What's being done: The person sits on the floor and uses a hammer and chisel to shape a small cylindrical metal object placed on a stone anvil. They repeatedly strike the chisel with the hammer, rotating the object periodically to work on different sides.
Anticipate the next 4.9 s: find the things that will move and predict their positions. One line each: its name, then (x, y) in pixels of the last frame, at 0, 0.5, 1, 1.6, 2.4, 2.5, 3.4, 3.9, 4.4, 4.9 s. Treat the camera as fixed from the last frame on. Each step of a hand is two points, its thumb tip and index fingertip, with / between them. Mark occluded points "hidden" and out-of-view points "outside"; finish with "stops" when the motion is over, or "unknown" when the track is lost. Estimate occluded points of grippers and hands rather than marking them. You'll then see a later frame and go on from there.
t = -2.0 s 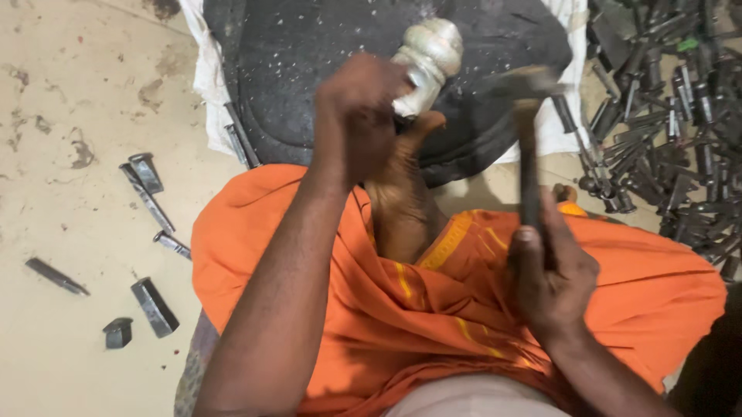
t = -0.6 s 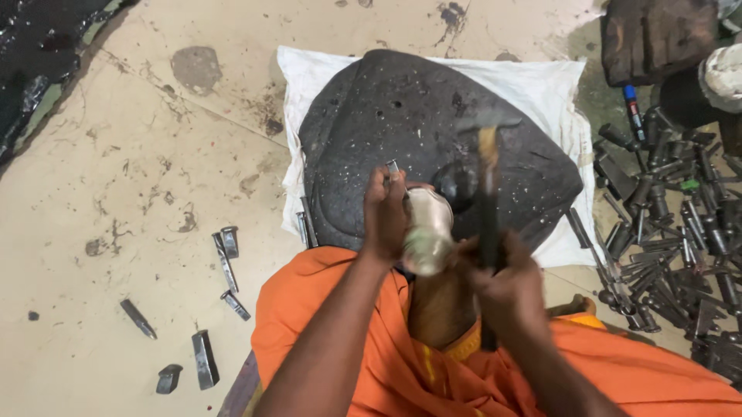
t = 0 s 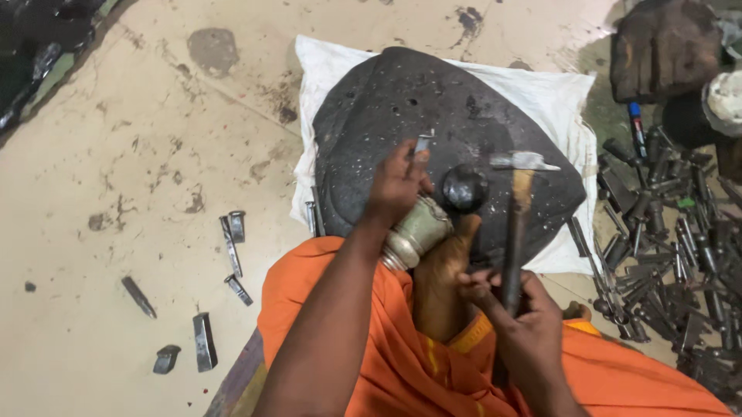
wooden-handled hammer: (516, 243) (569, 233) (565, 219) (561, 162) (529, 140) (524, 137) (541, 196) (614, 170) hidden hidden
small flat steel chisel: (422, 145) (454, 134) (395, 163) (443, 169) (453, 170) (455, 171) (453, 176) (450, 168) (456, 179) (459, 183)
left hand: (426, 153)/(425, 147) (451, 143)/(444, 130) (398, 175)/(400, 158) (447, 174)/(448, 160) (453, 177)/(457, 167) (453, 176)/(456, 165) (450, 177)/(452, 169) (444, 173)/(449, 157) (448, 183)/(454, 168) (450, 184)/(454, 172)
right hand: (480, 287)/(491, 284) (525, 285)/(530, 280) (562, 277)/(560, 258) (597, 227)/(600, 162) (562, 204)/(555, 154) (554, 194)/(548, 142) (589, 250)/(592, 205) (629, 264)/(647, 206) (574, 275)/(579, 216) (689, 311)/(720, 259)

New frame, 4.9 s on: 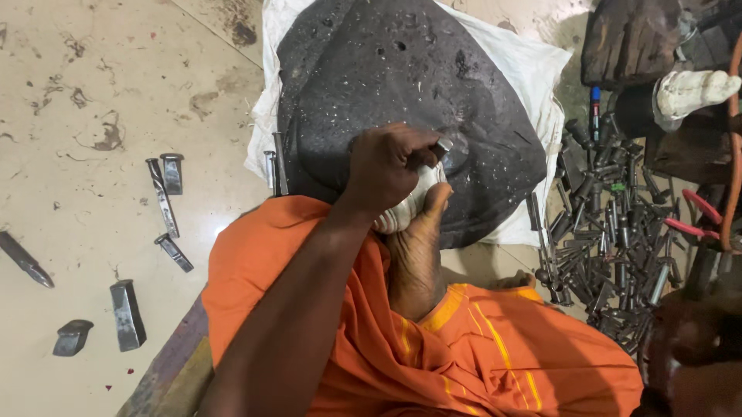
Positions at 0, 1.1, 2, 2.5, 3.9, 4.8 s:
wooden-handled hammer: hidden (581, 218) (569, 214) hidden (506, 218) (499, 269)
small flat steel chisel: (441, 148) (455, 157) (435, 134) (442, 153) (440, 155) (381, 145)
left hand: (430, 149)/(437, 136) (439, 158)/(452, 147) (428, 137)/(426, 127) (429, 164)/(437, 153) (423, 159)/(437, 149) (369, 144)/(353, 99)
right hand: (653, 294)/(685, 248) (570, 286)/(609, 242) (560, 290)/(587, 251) (579, 286)/(607, 249) (522, 285)/(541, 249) (516, 296)/(527, 274)

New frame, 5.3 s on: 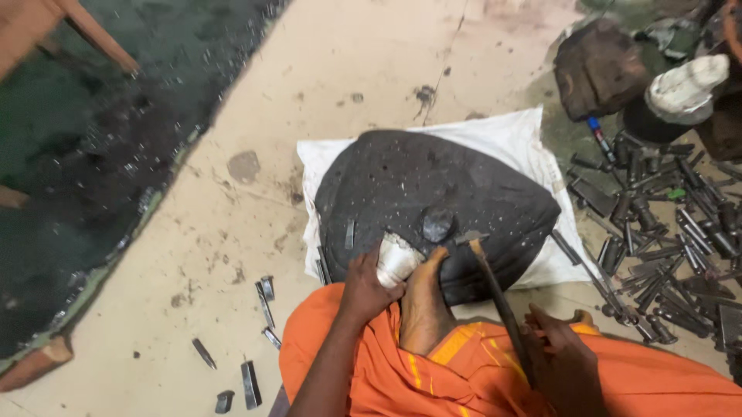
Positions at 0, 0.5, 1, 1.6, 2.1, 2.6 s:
silver cylindrical metal ornament: (397, 261) (499, 393) outside outside outside outside
left hand: (401, 286)/(377, 239) (401, 348)/(439, 281) outside/(507, 361) outside outside outside/(484, 386)
right hand: (527, 331)/(536, 309) (511, 341)/(519, 292) outside outside outside outside

